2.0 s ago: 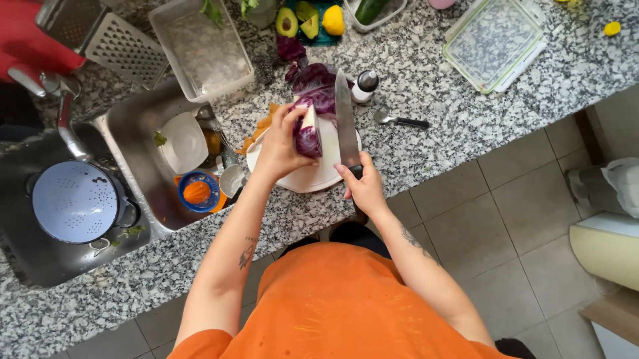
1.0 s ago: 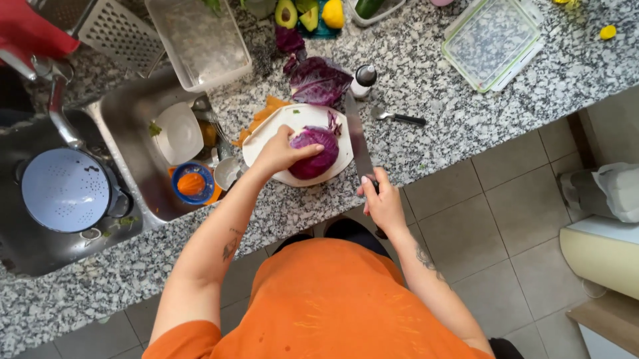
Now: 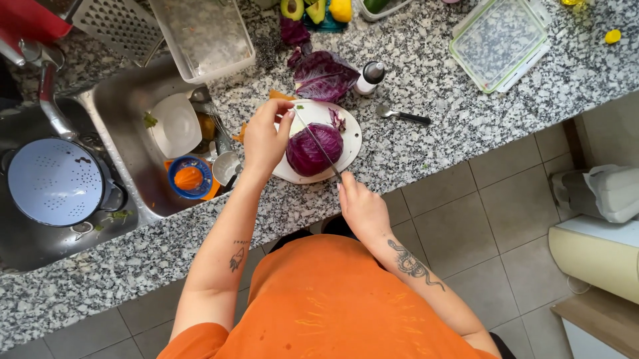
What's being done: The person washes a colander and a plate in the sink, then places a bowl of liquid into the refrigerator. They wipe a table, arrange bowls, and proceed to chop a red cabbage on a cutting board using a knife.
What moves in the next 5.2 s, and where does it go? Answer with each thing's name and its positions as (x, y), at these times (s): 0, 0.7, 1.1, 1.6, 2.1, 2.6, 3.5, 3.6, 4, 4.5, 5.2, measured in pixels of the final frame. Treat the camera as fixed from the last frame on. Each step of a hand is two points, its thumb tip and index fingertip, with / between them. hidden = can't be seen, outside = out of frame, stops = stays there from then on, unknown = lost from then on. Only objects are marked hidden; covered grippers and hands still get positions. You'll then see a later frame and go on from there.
large black-handled kitchen knife: (329, 163) (352, 157) (350, 160) (330, 170) (322, 172) (318, 160) (319, 157) (318, 163) (391, 159) (398, 158) (351, 160)
large piece of red cabbage: (313, 150) (307, 161) (313, 152) (312, 151) (307, 153) (307, 153) (307, 144) (310, 152) (302, 80) (310, 68) (310, 68)
small red cabbage wedge: hidden hidden hidden hidden hidden hidden hidden hidden (327, 135) (333, 140) (303, 162)
left hand: (292, 113)/(292, 107) (313, 191)/(300, 136) (314, 182)/(318, 128) (325, 182)/(293, 130) (312, 96)/(302, 84) (341, 97)/(338, 95) (313, 168)/(283, 112) (316, 185)/(292, 125) (317, 108)/(292, 60) (307, 130)/(339, 119) (286, 142)/(271, 125)
right hand: (340, 187)/(344, 179) (360, 182)/(363, 174) (355, 183)/(360, 174) (338, 195)/(343, 186) (332, 200)/(340, 193) (332, 193)/(339, 181) (326, 181)/(331, 173) (327, 185)/(334, 179) (392, 194)/(398, 194) (398, 186)/(403, 184) (361, 179)/(366, 180)

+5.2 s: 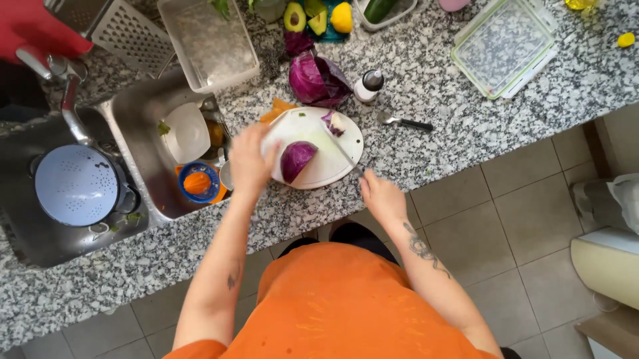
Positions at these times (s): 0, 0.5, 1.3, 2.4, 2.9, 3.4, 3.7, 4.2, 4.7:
large black-handled kitchen knife: (351, 163) (357, 161) (336, 159) (334, 157) (331, 160) (336, 154) (330, 153) (330, 163) (334, 159)
small red cabbage wedge: (297, 161) (297, 161) (320, 148) stops
cabbage core scrap: (333, 124) (347, 99) stops
left hand: (286, 144)/(272, 127) (278, 160)/(262, 142) (318, 147)/(322, 144) stops
right hand: (361, 181)/(366, 182) (367, 186)/(372, 186) (345, 183)/(348, 176) (343, 176)/(346, 174) (340, 181)/(343, 178) (344, 174)/(346, 168) (340, 175)/(342, 169) (337, 183)/(339, 180) (343, 179)/(345, 175)

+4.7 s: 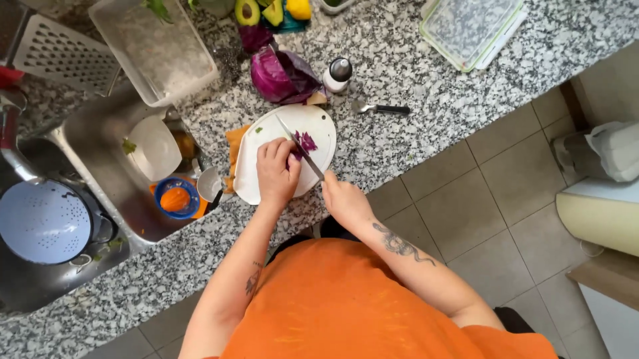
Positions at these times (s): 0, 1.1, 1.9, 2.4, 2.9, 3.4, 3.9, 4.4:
large black-handled kitchen knife: (312, 164) (310, 161) (299, 152) (307, 160) (306, 166) (307, 160) stops
right hand: (323, 184)/(325, 178) (322, 182)/(325, 181) (309, 176)/(311, 172) (318, 179)/(320, 176) stops

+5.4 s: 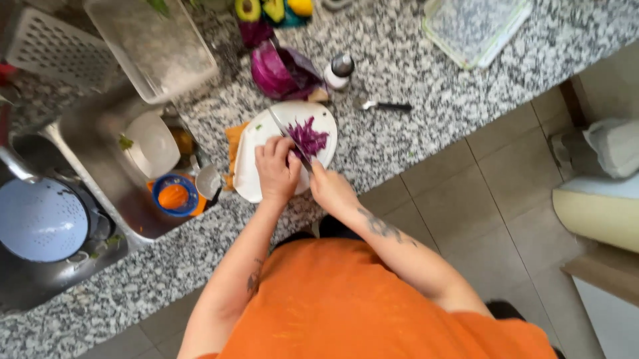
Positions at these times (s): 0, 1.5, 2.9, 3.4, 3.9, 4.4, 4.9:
large black-handled kitchen knife: (303, 157) (307, 165) (298, 155) (299, 160) (304, 170) (306, 165) (298, 159)

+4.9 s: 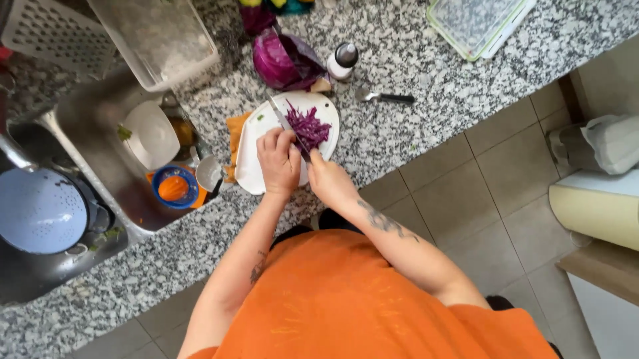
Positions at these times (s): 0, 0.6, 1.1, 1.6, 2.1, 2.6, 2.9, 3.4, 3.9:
large black-handled kitchen knife: (301, 146) (304, 160) (308, 151) (303, 150) (300, 154) (302, 147) (304, 143) hidden hidden
small red cabbage wedge: (295, 146) (293, 148) (295, 147) (294, 146) (294, 149) (292, 147) (296, 145) (293, 148) (288, 164)
left hand: (292, 145)/(293, 139) (292, 146)/(292, 140) (291, 147)/(292, 140) (291, 146)/(291, 140) (291, 145)/(291, 141) (289, 147)/(290, 143) (290, 148)/(293, 139) (294, 152)/(291, 142) (282, 155)/(281, 145)

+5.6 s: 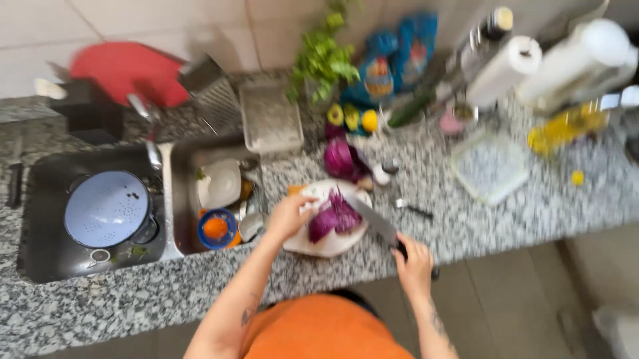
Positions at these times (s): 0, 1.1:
large black-handled kitchen knife: (384, 229) (397, 231)
left hand: (313, 210)/(317, 201) (270, 329)/(276, 325)
right hand: (395, 251)/(398, 235) (379, 292)/(377, 284)

